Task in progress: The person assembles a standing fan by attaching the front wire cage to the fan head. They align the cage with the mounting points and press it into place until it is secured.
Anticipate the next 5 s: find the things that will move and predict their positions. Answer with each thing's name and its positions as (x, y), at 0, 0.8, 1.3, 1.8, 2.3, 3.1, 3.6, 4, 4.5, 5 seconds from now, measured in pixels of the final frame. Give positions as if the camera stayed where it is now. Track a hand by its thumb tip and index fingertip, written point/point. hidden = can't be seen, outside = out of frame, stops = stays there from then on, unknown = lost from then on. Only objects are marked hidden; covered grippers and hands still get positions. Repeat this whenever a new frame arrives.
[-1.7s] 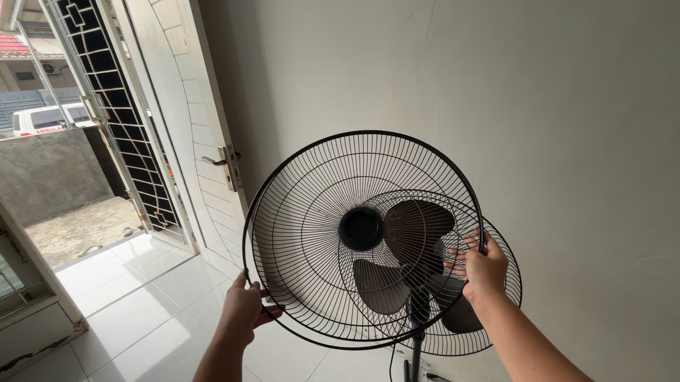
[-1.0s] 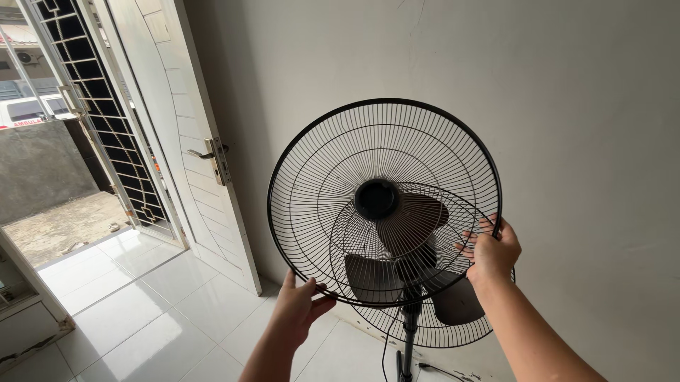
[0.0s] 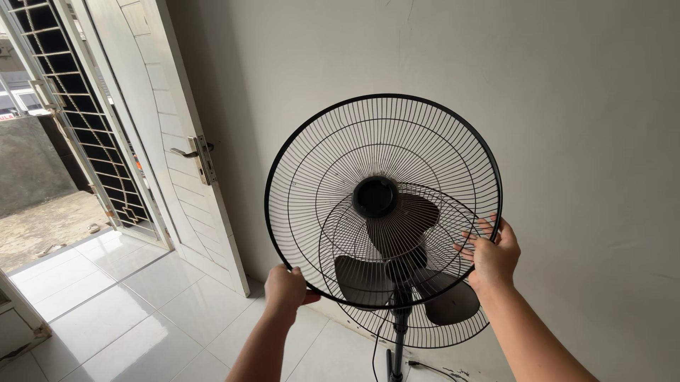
black wire front fan cage: (377, 198) (383, 221) (380, 218) (378, 217) (376, 225) (365, 243) (358, 262) (357, 279) (357, 285) (352, 285)
left hand: (295, 267)/(293, 269) (287, 279)/(284, 270) (293, 289)/(278, 260) (286, 278)/(272, 252) (272, 267)/(272, 271) (232, 251)/(242, 262) (220, 236)/(227, 247) (225, 232)/(235, 237) (229, 230)/(234, 239) (227, 227)/(229, 239)
right hand: (476, 239)/(487, 214) (495, 256)/(498, 229) (489, 254)/(494, 226) (488, 252)/(491, 227) (489, 259)/(488, 229) (487, 251)/(477, 222) (482, 243)/(469, 214) (479, 242)/(462, 214) (474, 240)/(459, 217) (479, 214)/(452, 218)

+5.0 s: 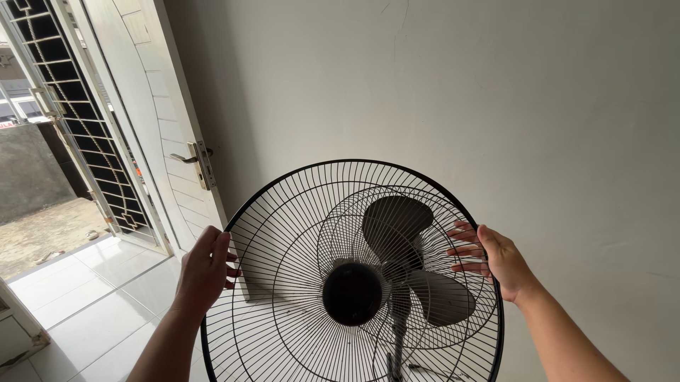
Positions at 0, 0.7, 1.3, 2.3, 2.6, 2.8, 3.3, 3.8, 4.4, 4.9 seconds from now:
black wire front fan cage: (353, 294) (354, 295) (349, 299) (338, 315) (335, 315) (334, 313) (326, 318) (324, 324) (319, 342) (323, 349)
left hand: (229, 235)/(230, 247) (231, 243)/(231, 252) (233, 246)/(231, 257) (240, 245)/(233, 253) (241, 241)/(232, 249) (238, 235)/(228, 244) (248, 232)/(232, 240) (254, 235)/(238, 242) (253, 247)/(234, 258) (249, 246)/(233, 262)
right hand: (482, 222)/(455, 226) (473, 228)/(472, 230) (464, 227)/(466, 232) (451, 234)/(449, 251) (445, 223)/(441, 237) (446, 214)/(438, 231) (424, 212)/(420, 224) (407, 208)/(406, 222) (383, 221)/(394, 233) (380, 222)/(402, 233)

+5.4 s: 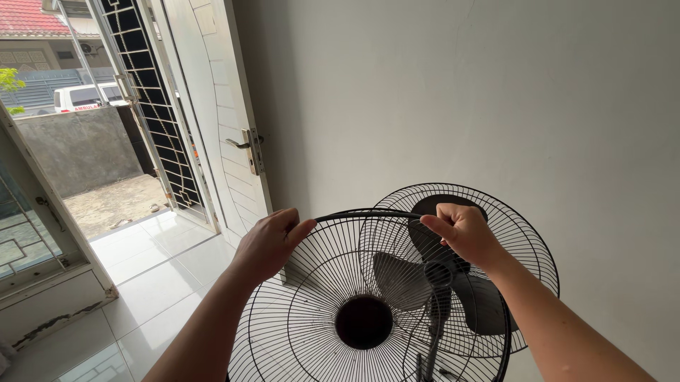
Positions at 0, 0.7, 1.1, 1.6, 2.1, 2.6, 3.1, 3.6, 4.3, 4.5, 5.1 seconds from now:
black wire front fan cage: (363, 322) (371, 313) (373, 318) (375, 328) (376, 324) (375, 337) (373, 333) (372, 302) (357, 273) (347, 273) (301, 231)
left hand: (314, 221)/(291, 241) (324, 225)/(308, 226) (332, 230)/(322, 230) (332, 231)/(322, 234) (336, 233)/(328, 232) (330, 232)/(325, 236) (339, 221)/(335, 228) (335, 198)/(332, 201) (340, 179)/(326, 174) (339, 176)/(327, 172) (194, 136)/(192, 141)
right hand: (423, 221)/(452, 232) (412, 225)/(449, 232) (404, 229)/(442, 235) (402, 231)/(442, 237) (401, 231)/(438, 235) (392, 232)/(436, 238) (386, 223)/(429, 230) (384, 199)/(426, 206) (396, 184)/(416, 182) (396, 183)/(413, 161) (431, 199)/(436, 196)

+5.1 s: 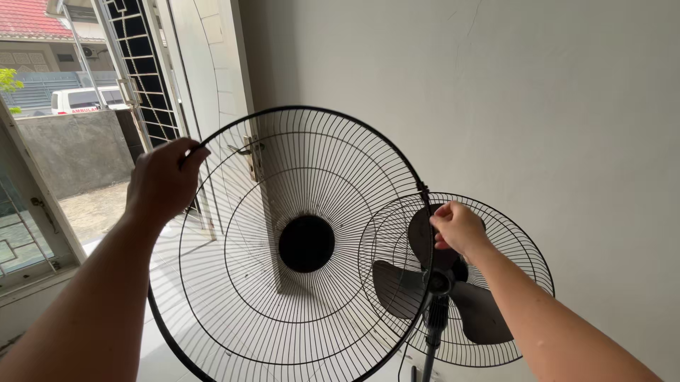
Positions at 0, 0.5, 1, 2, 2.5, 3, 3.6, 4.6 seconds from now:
black wire front fan cage: (304, 244) (308, 242) (319, 233) (339, 254) (351, 255) (366, 235) (359, 164) (374, 175)
left hand: (206, 148)/(203, 153) (188, 184)/(185, 186) (178, 194)/(179, 195) (216, 194)/(206, 196) (233, 216)/(220, 215) (238, 218)/(230, 220) (274, 259)/(271, 257) (279, 250)/(268, 252)
right hand: (431, 217)/(435, 214) (418, 230)/(423, 228) (423, 195)/(448, 197) (439, 177)/(458, 186) (441, 178)/(466, 189) (459, 154)/(488, 169) (503, 132)/(523, 160) (521, 162)/(541, 191)

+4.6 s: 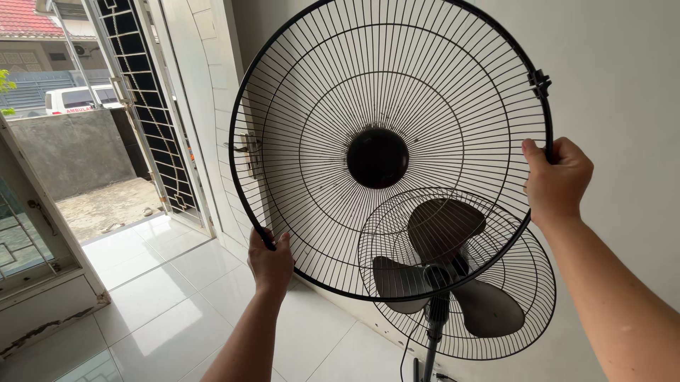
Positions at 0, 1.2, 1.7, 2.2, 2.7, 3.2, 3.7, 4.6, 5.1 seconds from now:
black wire front fan cage: (379, 157) (412, 144) (414, 187) (417, 196) (435, 215) (416, 232) (447, 237) (509, 265) (517, 290)
left hand: (286, 234)/(274, 236) (319, 229)/(296, 219) (284, 189)/(274, 187) (287, 180)/(273, 180) (350, 108)/(333, 117) (357, 129)/(343, 140) (422, 142)/(407, 140) (489, 174)/(474, 164) (527, 192)/(511, 183)
right hand: (525, 141)/(544, 169) (576, 132)/(595, 160) (558, 134)/(578, 159) (547, 138)/(567, 153) (548, 129)/(577, 146) (521, 154)/(538, 152) (536, 157)/(558, 158) (597, 189)/(644, 195) (597, 208)/(648, 213)

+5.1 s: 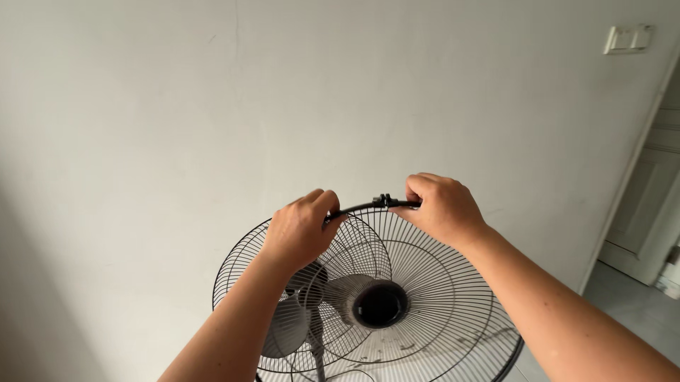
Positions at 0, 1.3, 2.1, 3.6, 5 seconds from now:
black wire front fan cage: (379, 305) (342, 321) (381, 328) (457, 285) (453, 285)
left hand: (344, 217)/(329, 214) (342, 220)/(330, 215) (349, 212)/(339, 217) (345, 217)/(331, 210) (340, 233)/(322, 237)
right hand: (391, 209)/(419, 203) (424, 240)/(436, 234) (460, 223)/(465, 221) (516, 151)/(536, 151) (517, 158)/(537, 158)

